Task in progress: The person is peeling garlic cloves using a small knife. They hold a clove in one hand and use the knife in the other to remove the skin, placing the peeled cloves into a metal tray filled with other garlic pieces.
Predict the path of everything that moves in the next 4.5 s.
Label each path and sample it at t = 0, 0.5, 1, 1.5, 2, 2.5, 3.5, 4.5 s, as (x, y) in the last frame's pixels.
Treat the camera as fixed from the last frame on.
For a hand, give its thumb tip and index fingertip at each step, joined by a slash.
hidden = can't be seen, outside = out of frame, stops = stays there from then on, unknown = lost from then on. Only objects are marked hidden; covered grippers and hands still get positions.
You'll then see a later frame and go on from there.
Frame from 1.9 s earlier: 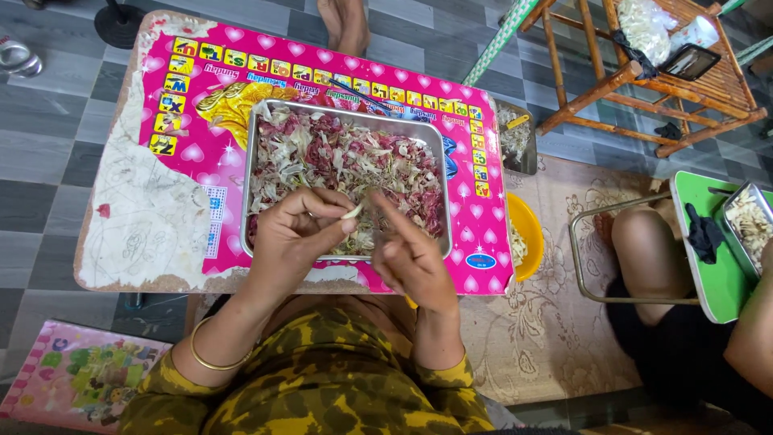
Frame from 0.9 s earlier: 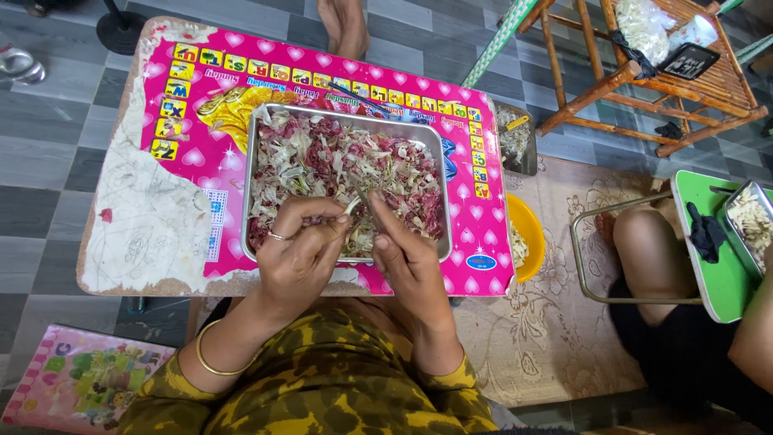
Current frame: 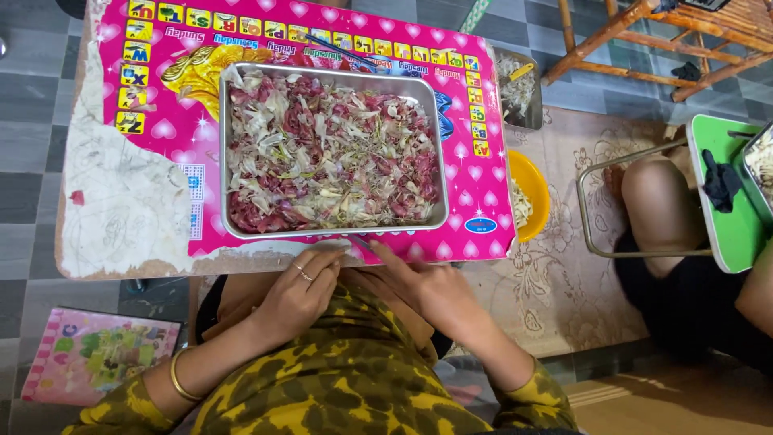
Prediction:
small knife with yellow handle: (377, 255) (368, 265) (372, 265) (394, 255) (466, 196) (583, 170) (368, 102) (417, 95)
pale garlic clove: (347, 248) (342, 249) (326, 229) (308, 205) (417, 210) hidden hidden hidden
left hand: (343, 266)/(342, 266) (341, 271)/(337, 270) (318, 264)/(313, 273) (308, 210)/(306, 198) (404, 230)/(398, 179) (324, 180)/(324, 167) (336, 135)/(338, 127) (336, 134)/(339, 116)
right hand: (393, 281)/(380, 250) (385, 290)/(358, 259) (388, 282)/(364, 258) (427, 279)/(395, 251) (440, 212)/(438, 201) (556, 171)/(553, 174) (352, 138)/(348, 127) (381, 110)/(382, 100)

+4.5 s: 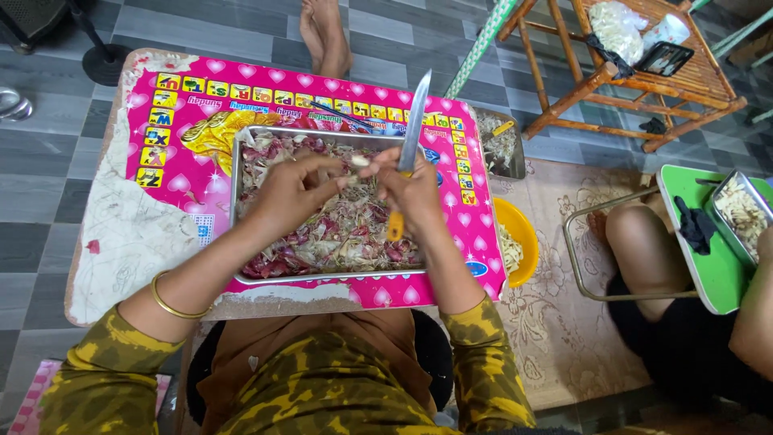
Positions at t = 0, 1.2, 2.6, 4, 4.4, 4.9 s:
small knife with yellow handle: (408, 155) (403, 215) (382, 224) (373, 226) (373, 218) (373, 219)
pale garlic clove: (351, 179) (352, 208) (356, 203) stops
left hand: (338, 188)/(341, 173) (339, 221)/(357, 204) (341, 217)/(360, 197) (333, 218)/(356, 196) stops
right hand: (377, 168)/(378, 159) (407, 219)/(398, 194) (379, 236)/(374, 194) (373, 232)/(364, 195) stops

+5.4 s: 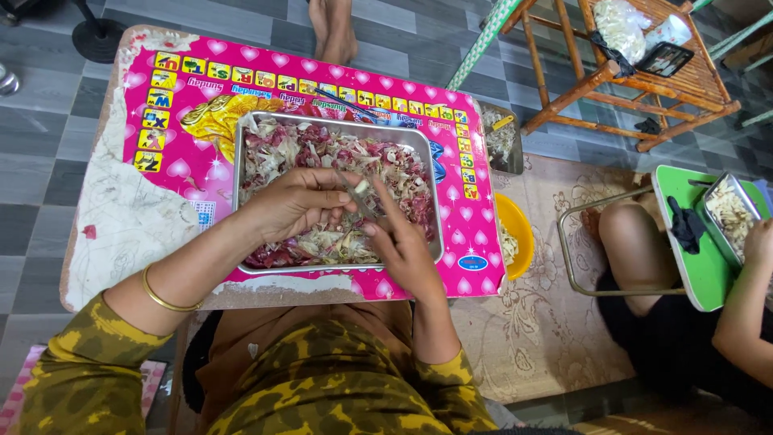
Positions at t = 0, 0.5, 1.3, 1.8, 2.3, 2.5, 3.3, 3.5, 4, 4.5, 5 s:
small knife with yellow handle: (370, 213) (368, 215) (395, 196) (388, 211) (400, 191) (389, 208) (381, 216) (367, 216) (381, 216) (384, 217) (365, 204)
right hand: (370, 231)/(376, 182) (367, 228)/(367, 175) (397, 213)/(405, 189) (391, 220)/(376, 188) (406, 208)/(396, 181) (391, 217)/(391, 196) (379, 227)/(371, 184) (370, 234)/(368, 186) (378, 229)/(370, 183) (390, 226)/(378, 185) (376, 221)/(364, 192)

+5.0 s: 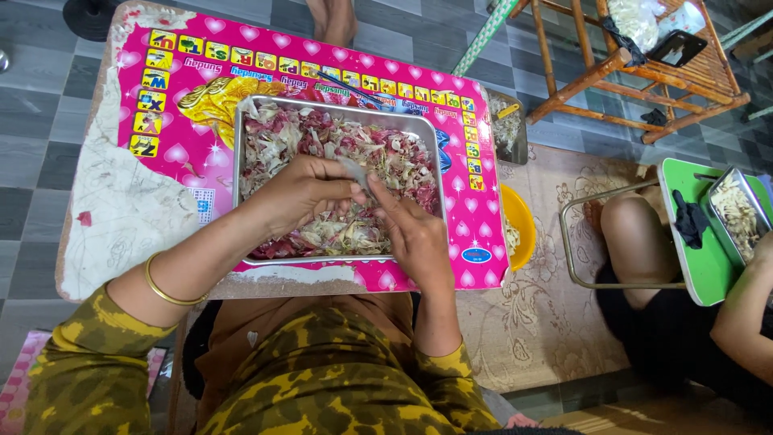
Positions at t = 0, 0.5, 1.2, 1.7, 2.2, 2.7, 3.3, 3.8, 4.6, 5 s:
small knife with yellow handle: (371, 196) (376, 205) (400, 200) (380, 209) (391, 203) (374, 208) (390, 203) (381, 210) (388, 204) (414, 184)
left hand: (355, 190)/(368, 174) (357, 189)/(373, 165) (354, 185)/(371, 163) (357, 188)/(375, 157) (353, 192)/(375, 165) (351, 194)/(373, 175) stops
right hand: (381, 213)/(370, 184) (382, 220)/(387, 170) (403, 202)/(402, 176) (387, 218)/(390, 162) (394, 215)/(384, 174) (376, 228)/(387, 169) (397, 218)/(390, 175) (384, 224)/(394, 174) (391, 213)/(383, 175) (418, 196)/(402, 183)

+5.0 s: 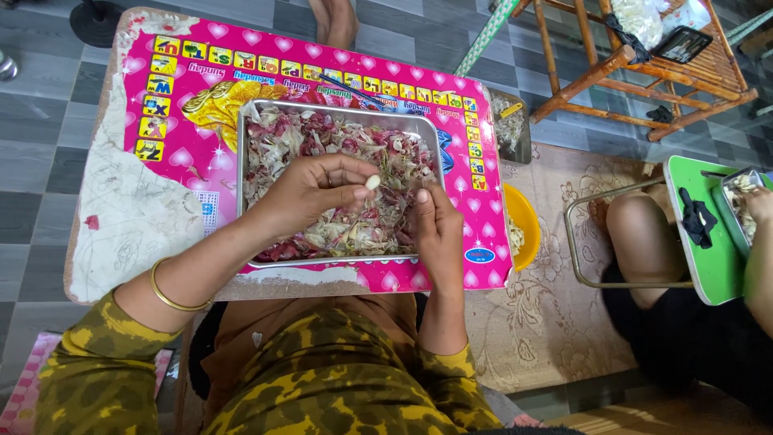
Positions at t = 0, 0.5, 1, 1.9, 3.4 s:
small knife with yellow handle: (418, 184) (372, 208) (380, 206) (385, 210) (366, 189)
pale garlic clove: (372, 182) (367, 183) (367, 174) (368, 178) (353, 178)
left hand: (362, 193)/(375, 174) (356, 194)/(370, 168) (357, 190)/(368, 163) (365, 193)/(365, 171) (352, 182)/(356, 175)
right hand: (422, 196)/(406, 182) (378, 227)/(381, 180) (380, 219)/(377, 172) (390, 223)/(382, 181) (377, 213)/(373, 177)

